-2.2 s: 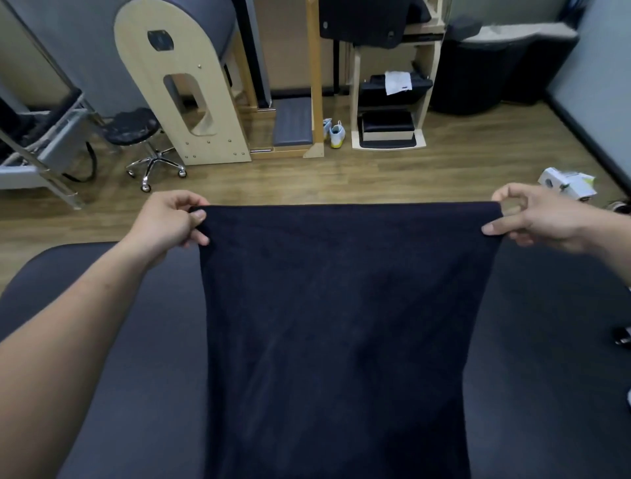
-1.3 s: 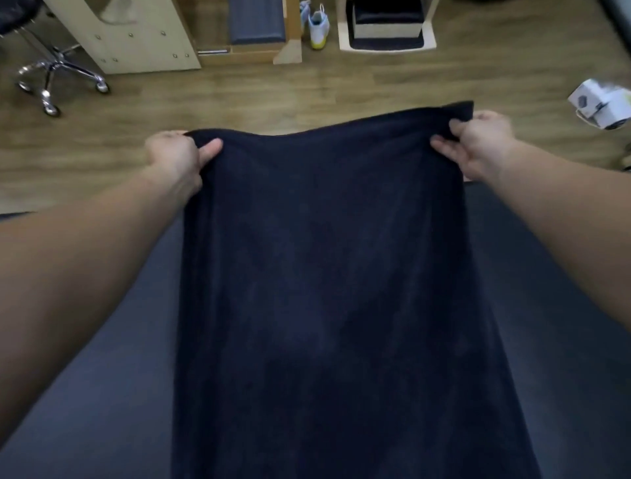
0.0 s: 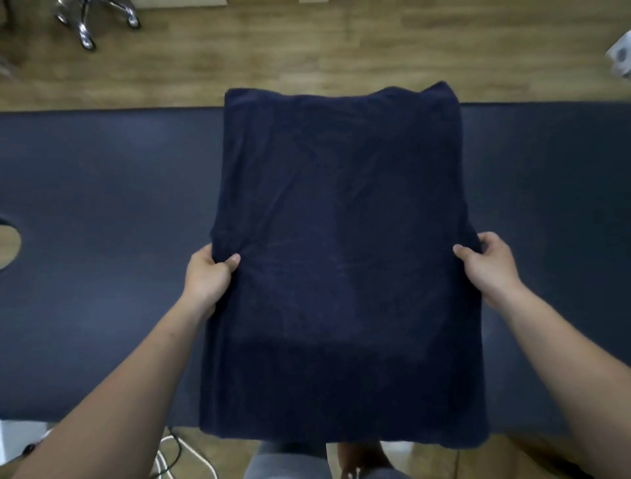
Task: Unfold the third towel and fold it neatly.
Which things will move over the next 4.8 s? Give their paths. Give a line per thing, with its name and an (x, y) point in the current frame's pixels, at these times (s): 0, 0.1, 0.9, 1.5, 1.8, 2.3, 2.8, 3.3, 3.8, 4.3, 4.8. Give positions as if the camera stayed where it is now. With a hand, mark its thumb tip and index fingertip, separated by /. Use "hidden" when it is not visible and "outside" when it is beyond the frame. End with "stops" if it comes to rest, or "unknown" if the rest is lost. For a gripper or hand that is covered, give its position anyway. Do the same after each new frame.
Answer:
dark navy towel: (345, 267) (343, 269) (339, 265) (349, 288) (357, 318) (355, 406) (364, 282) (361, 249) (353, 249) (354, 256) (349, 238)
left hand: (237, 256)/(239, 246) (239, 232)/(241, 220) (243, 279)/(240, 278) (241, 394)/(241, 391) (245, 449)/(250, 439) outside/(181, 454) (191, 295)/(209, 293) (243, 331)/(235, 335) (234, 320)/(210, 308) (274, 314)/(287, 278) (250, 265)/(246, 254)
right hand: (456, 244)/(461, 242) (458, 226)/(463, 223) (435, 277)/(443, 276) (463, 374)/(465, 363) (478, 447)/(476, 431) outside (524, 270)/(500, 273) (467, 298)/(467, 282) (472, 313)/(467, 291) (512, 354)/(498, 325) (466, 321)/(466, 305)

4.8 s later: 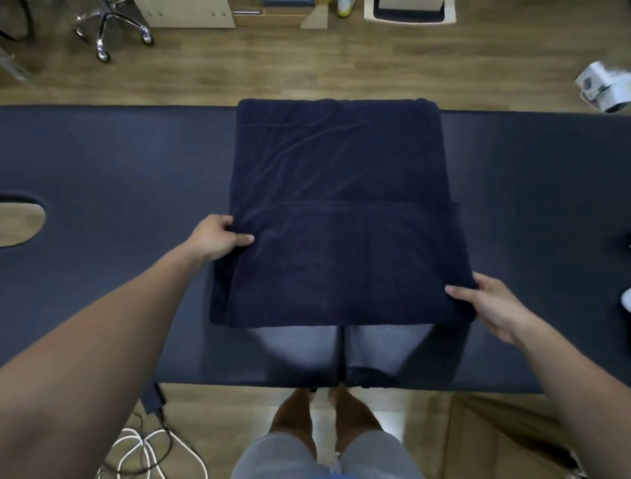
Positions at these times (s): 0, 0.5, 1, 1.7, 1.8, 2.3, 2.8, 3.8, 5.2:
dark navy towel: (342, 215) (345, 216) (347, 217) (341, 241) (343, 221) (339, 210) (348, 181) outside (344, 254)
left hand: (255, 237)/(252, 228) (239, 266)/(234, 280) (246, 304)/(240, 303) (204, 306)/(207, 294) (181, 239)/(192, 246) (254, 273)/(241, 273) (224, 181)/(225, 184) unknown
right hand: (442, 287)/(443, 276) (450, 293)/(453, 287) (443, 300)/(456, 298) (485, 307)/(472, 308) (505, 237)/(481, 249) (426, 271)/(446, 266) (490, 175)/(493, 158) unknown

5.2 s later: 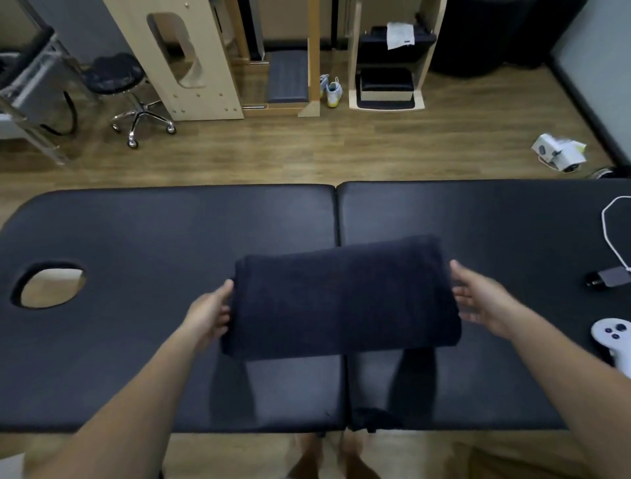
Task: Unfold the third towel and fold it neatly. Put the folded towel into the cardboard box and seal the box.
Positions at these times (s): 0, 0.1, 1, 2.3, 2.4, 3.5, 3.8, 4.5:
dark navy towel: (343, 299) (341, 290) (345, 335) outside outside outside stops
left hand: (231, 278)/(235, 296) (256, 297)/(245, 315) (268, 341)/(244, 330) outside outside outside outside outside/(624, 469)
right hand: (446, 261)/(442, 277) (421, 294)/(429, 292) (429, 333)/(451, 338) outside outside outside outside outside

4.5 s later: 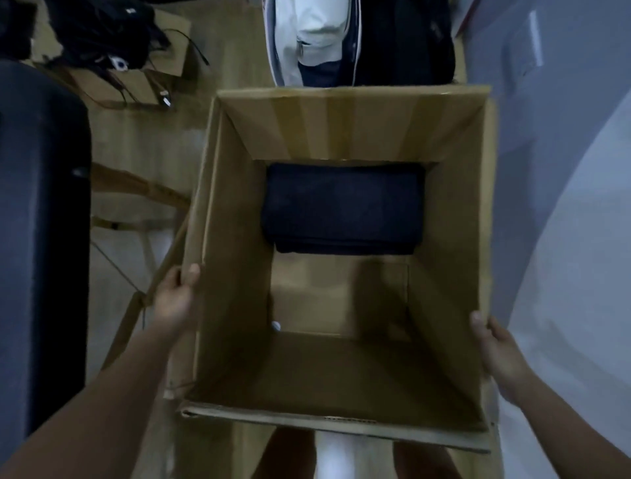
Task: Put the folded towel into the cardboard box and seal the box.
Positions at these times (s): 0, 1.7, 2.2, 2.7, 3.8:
large cardboard box: (340, 265) (335, 277) (383, 254) (443, 227) (379, 295)
right hand: (479, 306)/(475, 317) (462, 390)/(502, 325) unknown

